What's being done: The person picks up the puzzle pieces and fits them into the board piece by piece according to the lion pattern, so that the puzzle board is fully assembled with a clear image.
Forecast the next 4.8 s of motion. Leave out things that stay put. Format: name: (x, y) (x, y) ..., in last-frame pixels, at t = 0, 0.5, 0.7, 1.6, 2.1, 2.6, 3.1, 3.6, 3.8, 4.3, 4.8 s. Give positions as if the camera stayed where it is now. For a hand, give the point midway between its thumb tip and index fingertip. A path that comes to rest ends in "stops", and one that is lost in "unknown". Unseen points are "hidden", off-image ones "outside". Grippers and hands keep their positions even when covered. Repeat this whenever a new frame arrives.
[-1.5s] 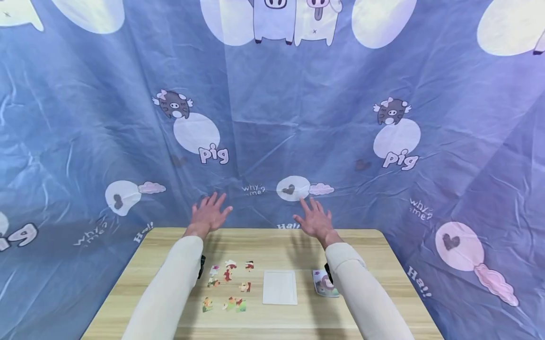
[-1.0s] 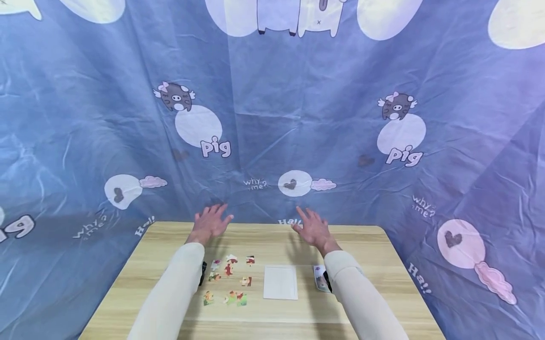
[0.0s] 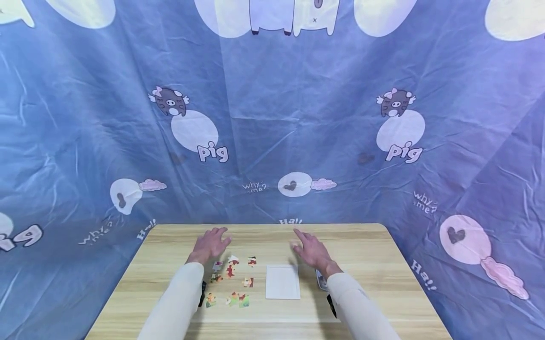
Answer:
white puzzle piece with pink spot: (217, 266) (217, 266) (217, 266) (217, 266) (217, 266) (217, 266) (217, 266) (217, 266) (217, 265) (217, 262) (232, 260)
left hand: (232, 235) (229, 244) (226, 249) (223, 262) (223, 268) (221, 269) (219, 270) (219, 270) (219, 268) (216, 260) (231, 258)
right hand: (299, 239) (298, 248) (298, 252) (298, 261) (298, 268) (298, 271) (299, 277) (299, 283) (299, 284) stops

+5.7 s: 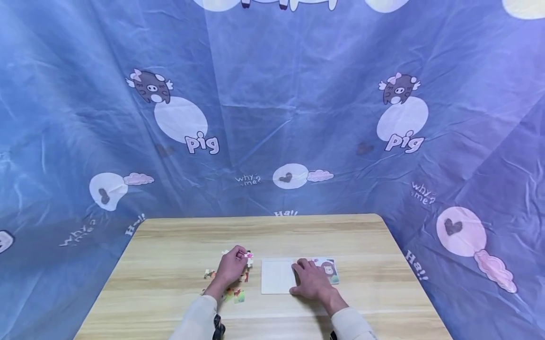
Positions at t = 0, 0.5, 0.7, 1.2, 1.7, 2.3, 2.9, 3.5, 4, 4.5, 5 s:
white puzzle piece with pink spot: (249, 258) (256, 262) (257, 261) (262, 263) (266, 264) (269, 265) (269, 265) (269, 266) stops
left hand: (251, 259) (259, 263) (260, 262) (264, 263) (269, 265) (270, 266) (273, 268) (275, 270) (276, 271) (275, 270) (271, 265)

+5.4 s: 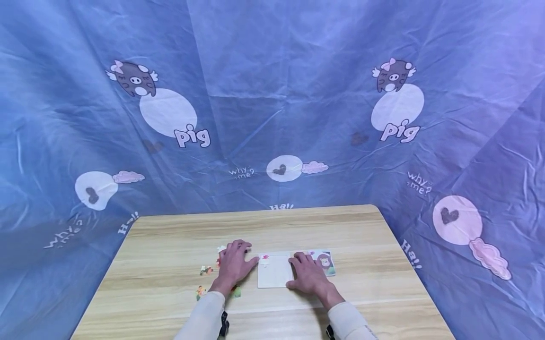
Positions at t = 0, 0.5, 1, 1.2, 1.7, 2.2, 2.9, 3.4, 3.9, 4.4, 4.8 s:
left hand: (259, 254) (243, 252) (229, 256) (223, 257) (216, 260) (219, 256) (224, 255) stops

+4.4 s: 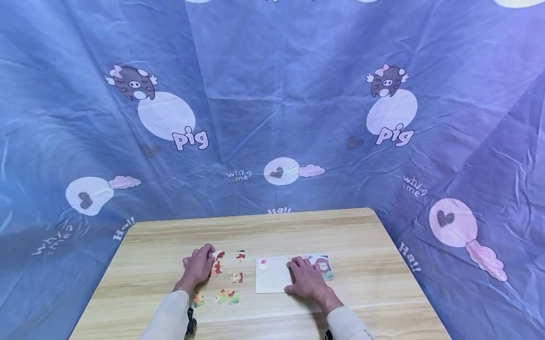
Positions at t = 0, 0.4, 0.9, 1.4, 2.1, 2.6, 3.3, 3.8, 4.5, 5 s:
white puzzle piece with red-brown patch: (219, 255) (221, 253) (226, 251) (236, 253) (249, 257) (258, 260) (269, 264) (273, 265) stops
left hand: (217, 257) (219, 253) (225, 253) (233, 255) (248, 258) (256, 261) (268, 264) (271, 266) (276, 269) (276, 268)

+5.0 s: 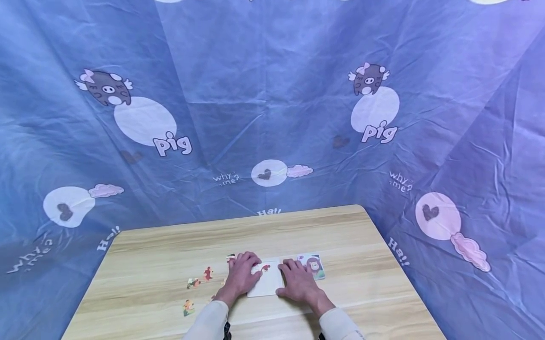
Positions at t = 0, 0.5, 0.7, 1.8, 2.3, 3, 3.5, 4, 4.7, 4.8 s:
left hand: (266, 270) (265, 269) (266, 269) (264, 269) (256, 265) (243, 262) (234, 259) stops

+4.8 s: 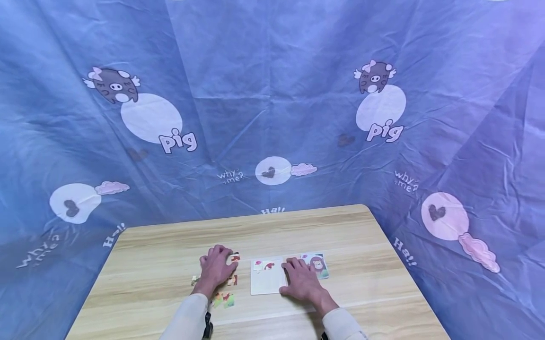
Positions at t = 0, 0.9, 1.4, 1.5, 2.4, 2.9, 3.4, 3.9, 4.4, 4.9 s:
red-brown puzzle piece with dark corner: (234, 257) (234, 257) (233, 257) (234, 257) (244, 260) (252, 262) (260, 264) (268, 262) (271, 263) (275, 262)
left hand: (239, 260) (238, 262) (238, 259) (238, 259) (247, 262) (254, 266) (262, 266) (269, 265) (274, 266) (276, 265)

